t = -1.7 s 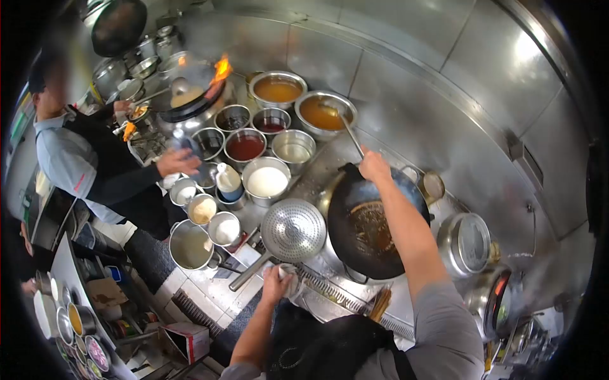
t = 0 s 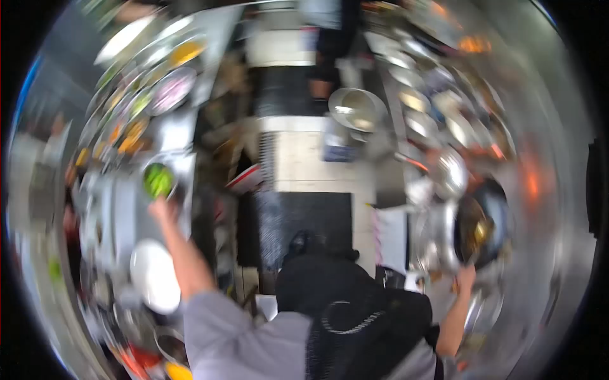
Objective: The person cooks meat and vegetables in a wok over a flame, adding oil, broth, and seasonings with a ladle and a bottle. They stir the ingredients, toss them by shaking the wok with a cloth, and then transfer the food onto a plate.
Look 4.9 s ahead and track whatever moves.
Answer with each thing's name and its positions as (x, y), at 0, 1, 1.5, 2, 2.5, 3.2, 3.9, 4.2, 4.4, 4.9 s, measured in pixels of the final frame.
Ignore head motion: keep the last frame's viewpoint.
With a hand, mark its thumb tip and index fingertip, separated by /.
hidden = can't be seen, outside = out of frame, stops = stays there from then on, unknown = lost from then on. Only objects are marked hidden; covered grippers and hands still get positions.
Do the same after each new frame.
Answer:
long steel ladle with wooden grip: (477, 242) (482, 284) (488, 265) (491, 129) (503, 114) (484, 124) (505, 137) (508, 221) (499, 239) (490, 281)
small steel bowl: (158, 180) (521, 223) (488, 181) (188, 177) (132, 201) stops
left hand: (163, 188)/(162, 187) (502, 212)/(507, 212) (469, 178)/(467, 170) (198, 185)/(202, 188) (175, 190)/(182, 196) (268, 177)/(262, 185) (303, 168)/(298, 170) (383, 178)/(380, 173) (456, 225)/(463, 214) (453, 255)/(469, 244)
right hand: (459, 264)/(461, 264) (463, 334)/(473, 319) (463, 308)/(474, 299) (485, 152)/(487, 147) (497, 150)/(493, 137) (480, 134)/(483, 134) (501, 151)/(500, 149) (496, 247)/(500, 243) (482, 263)/(493, 258) (480, 326)/(489, 309)

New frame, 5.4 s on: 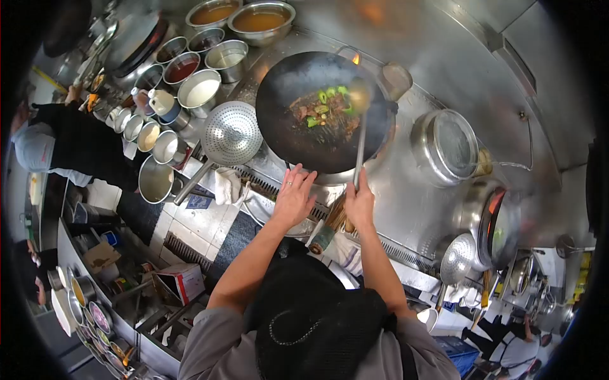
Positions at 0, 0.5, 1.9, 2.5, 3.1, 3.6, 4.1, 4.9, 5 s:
long steel ladle with wooden grip: (362, 138) (384, 157) (163, 200) (148, 202) (137, 203) (278, 166) (351, 127) (373, 153) (380, 152)
left hand: (312, 195)/(314, 170) (238, 246)/(232, 231) (222, 321)/(223, 320) (222, 326)/(222, 326) (206, 311)/(205, 310) (216, 248)/(214, 242) (312, 200)/(311, 168) stops
right hand: (351, 185)/(364, 168) (396, 222)/(397, 201) (173, 217)/(177, 203) (161, 216)/(162, 213) (163, 220)/(161, 215) (342, 222)/(325, 201) (370, 190)/(375, 168) (384, 220)/(391, 199) (369, 206)/(380, 189)

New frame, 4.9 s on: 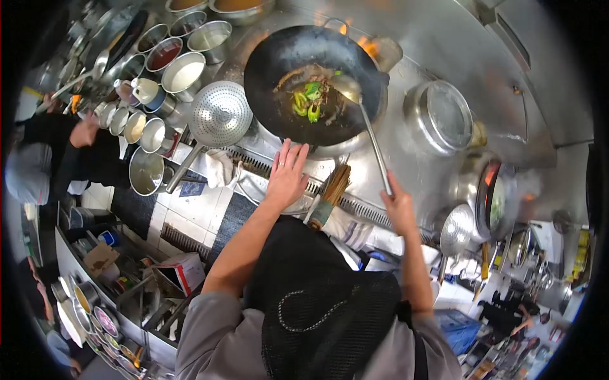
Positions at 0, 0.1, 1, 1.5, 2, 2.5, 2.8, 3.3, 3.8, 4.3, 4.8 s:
long steel ladle with wooden grip: (367, 123) (374, 122) (209, 58) (127, 69) (121, 61) (127, 65) (168, 52) (346, 131) (319, 67) (149, 34) (143, 44)
sauce bottle with cream-colored top: (149, 93) (149, 93) (149, 93) (150, 90) (114, 112) (110, 146) (116, 144) (253, 103) (159, 92) (147, 97) (147, 97)
left hand: (307, 174)/(306, 143) (306, 175)/(306, 144) (151, 128)/(127, 125) (161, 93)/(136, 93) (125, 105)/(100, 111) (118, 140)/(97, 144) (123, 143)/(106, 129) (266, 108)/(261, 97) (168, 91)/(149, 73) (150, 94)/(128, 92) (123, 103)/(113, 106)
right hand: (383, 191)/(389, 170) (367, 178)/(377, 160) (256, 113)/(256, 91) (140, 75)/(144, 66) (134, 72)/(143, 61) (143, 79)/(149, 68) (203, 89)/(207, 72) (373, 210)/(376, 184) (333, 151)/(343, 124) (156, 56)/(167, 42) (145, 58)/(157, 47)

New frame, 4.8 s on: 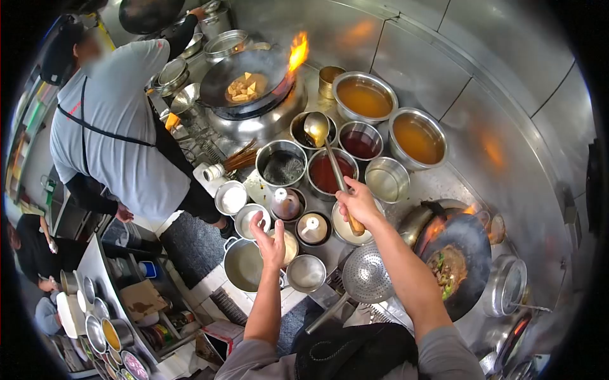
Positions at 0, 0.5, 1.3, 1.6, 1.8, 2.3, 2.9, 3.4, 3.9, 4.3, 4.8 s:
long steel ladle with wooden grip: (333, 161) (358, 163) (457, 315) (461, 333) (473, 320) (469, 296) (464, 339) (470, 316) (470, 298) (480, 321) outside
dark soy sauce bottle: (285, 202) (284, 202) (381, 278) (426, 293) (431, 296) (335, 305) (269, 185) (282, 202) stops
left hand: (279, 220)/(260, 211) (300, 211)/(263, 191) (394, 286)/(393, 239) (438, 307)/(433, 279) (443, 308)/(444, 275) (351, 306)/(322, 276) (293, 193)/(258, 176) (382, 302)/(386, 290) (423, 346)/(439, 330) (423, 348)/(438, 332) (440, 372)/(437, 366)
right hand: (338, 192)/(346, 175) (387, 212)/(378, 195) (440, 362)/(449, 348) (445, 377)/(452, 361) (451, 363)/(461, 348) (451, 339)/(462, 325) outside/(474, 375) (445, 347)/(454, 340) (459, 329)/(468, 317) (467, 358)/(473, 348) outside/(466, 377)

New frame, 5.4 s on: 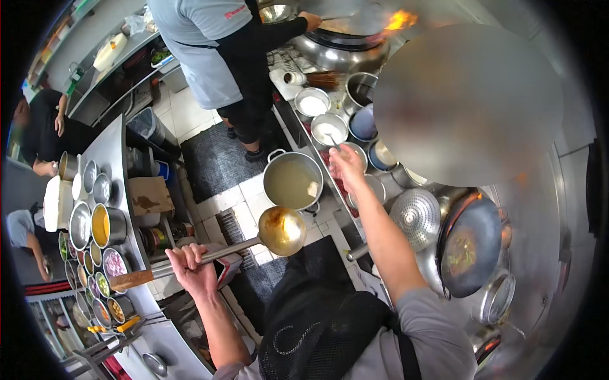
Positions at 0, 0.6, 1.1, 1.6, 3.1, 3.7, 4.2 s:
long steel ladle with wooden grip: (233, 248) (223, 178) (231, 160) (250, 158) (287, 182) (306, 194) (292, 187)
small metal seasoning spoon: hidden hidden hidden hidden (392, 208) (383, 200) (372, 199)
left hand: (164, 249)/(184, 264) (168, 174)/(185, 192) (177, 153)/(192, 172) (187, 145)/(203, 164) (218, 158)/(232, 183) (239, 162)/(250, 188) (223, 164)/(237, 190)
right hand: (335, 147)/(340, 144) (343, 131)/(340, 133) (357, 141)/(352, 138) (366, 167)/(361, 168) (409, 212)/(402, 207) (403, 204)/(396, 201) (385, 197)/(379, 195)

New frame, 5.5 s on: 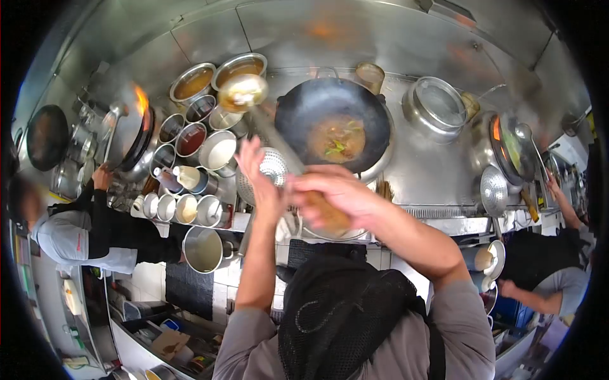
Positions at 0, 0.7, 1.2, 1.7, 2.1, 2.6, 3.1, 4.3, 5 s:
long steel ladle with wooden grip: (271, 141) (377, 157) (375, 138) (379, 153) (395, 150) (355, 146) (348, 135) (274, 138) (273, 129)
left hand: (295, 168)/(266, 148) (303, 250)/(293, 244) (325, 229)/(319, 221) (325, 236)/(320, 229) (332, 233)/(328, 225) (311, 240)/(306, 234) (244, 183)/(238, 176) (227, 154)/(225, 153) (242, 117)/(239, 114)
right hand: (297, 177)/(291, 185) (407, 178)/(396, 183) (402, 183)/(399, 167) (440, 172)/(424, 161) (442, 188)/(436, 171) (392, 178)/(388, 162) (390, 175)/(386, 158) (311, 169)/(309, 163) (315, 153)/(306, 150)

